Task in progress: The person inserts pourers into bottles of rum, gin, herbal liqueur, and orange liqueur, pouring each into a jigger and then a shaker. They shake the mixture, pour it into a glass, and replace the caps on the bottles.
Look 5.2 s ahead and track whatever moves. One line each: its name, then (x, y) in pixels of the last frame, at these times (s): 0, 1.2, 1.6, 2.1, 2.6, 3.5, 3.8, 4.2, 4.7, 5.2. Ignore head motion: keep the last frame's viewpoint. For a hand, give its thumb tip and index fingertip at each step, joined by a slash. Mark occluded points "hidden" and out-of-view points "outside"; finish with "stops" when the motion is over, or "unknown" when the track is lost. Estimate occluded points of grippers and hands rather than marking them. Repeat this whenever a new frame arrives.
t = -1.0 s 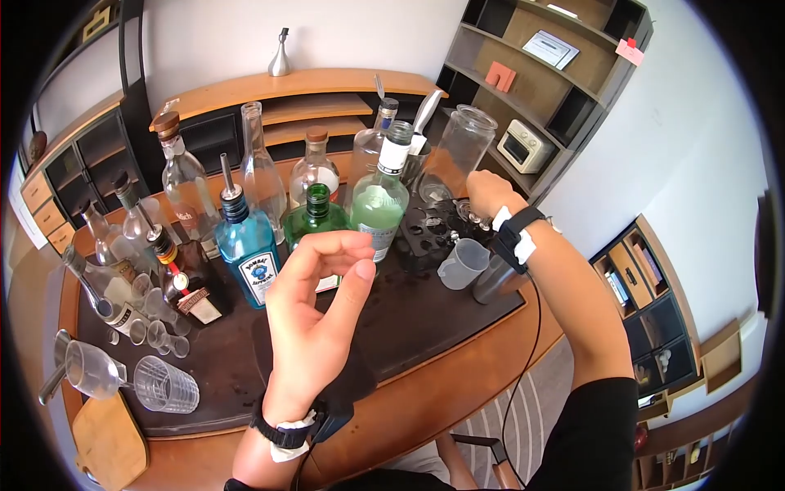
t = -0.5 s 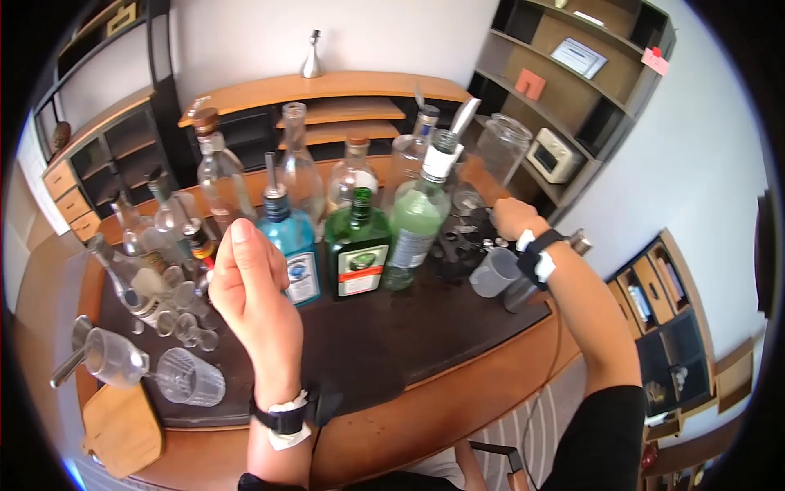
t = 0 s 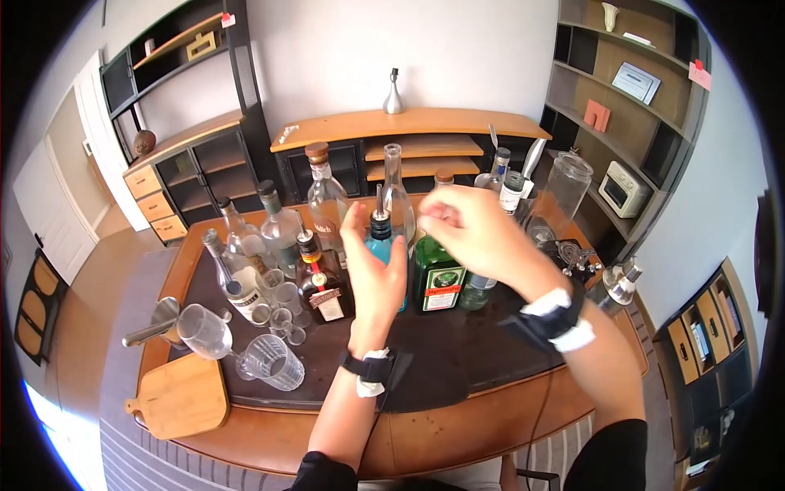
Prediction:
metal pourer with black stopper: (379, 209) (385, 177) (529, 203) (553, 254) hidden hidden hidden hidden hidden hidden
left hand: (395, 237)/(357, 203) (394, 219)/(378, 224) (394, 217)/(377, 220) (395, 219)/(378, 221) (394, 220)/(379, 221) (300, 258)/(254, 239) (328, 246)/(309, 231) (330, 247)/(311, 238) (330, 247)/(304, 236) (325, 242)/(313, 248)
right hand: (425, 223)/(432, 217) (374, 187)/(384, 184) (525, 205)/(516, 197) (551, 251)/(553, 248) (548, 273)/(547, 270) (406, 296)/(413, 292) (294, 235)/(305, 226) (295, 238)/(307, 229) (295, 233)/(308, 228) (290, 219)/(307, 214)

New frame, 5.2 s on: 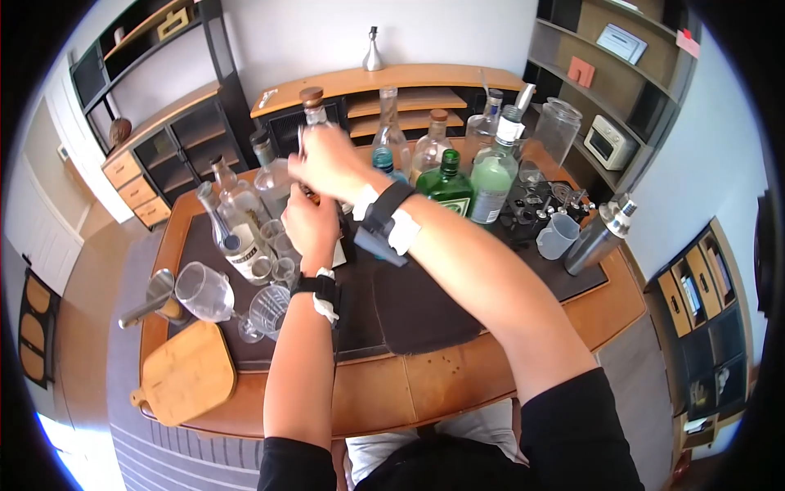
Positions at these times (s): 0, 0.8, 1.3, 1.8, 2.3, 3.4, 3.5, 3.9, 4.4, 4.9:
metal pourer with black stopper: (302, 157) (556, 188) (534, 198) (526, 208) (526, 211) hidden hidden hidden hidden hidden
left hand: (325, 183)/(312, 191) (322, 180)/(312, 193) (323, 180)/(312, 193) (324, 180)/(312, 189) (324, 181)/(312, 188) (327, 194)/(302, 184) (327, 198)/(295, 183) (330, 199)/(304, 181) (393, 327)/(394, 299) (403, 199)/(352, 161)
right hand: (290, 161)/(306, 156) (546, 192)/(554, 183) (531, 204)/(541, 200) (531, 208)/(536, 206) (535, 207)/(535, 206) (538, 341)/(540, 344) (537, 351)/(539, 355) (532, 309)/(535, 308) (470, 297)/(472, 288) (498, 194)/(524, 172)

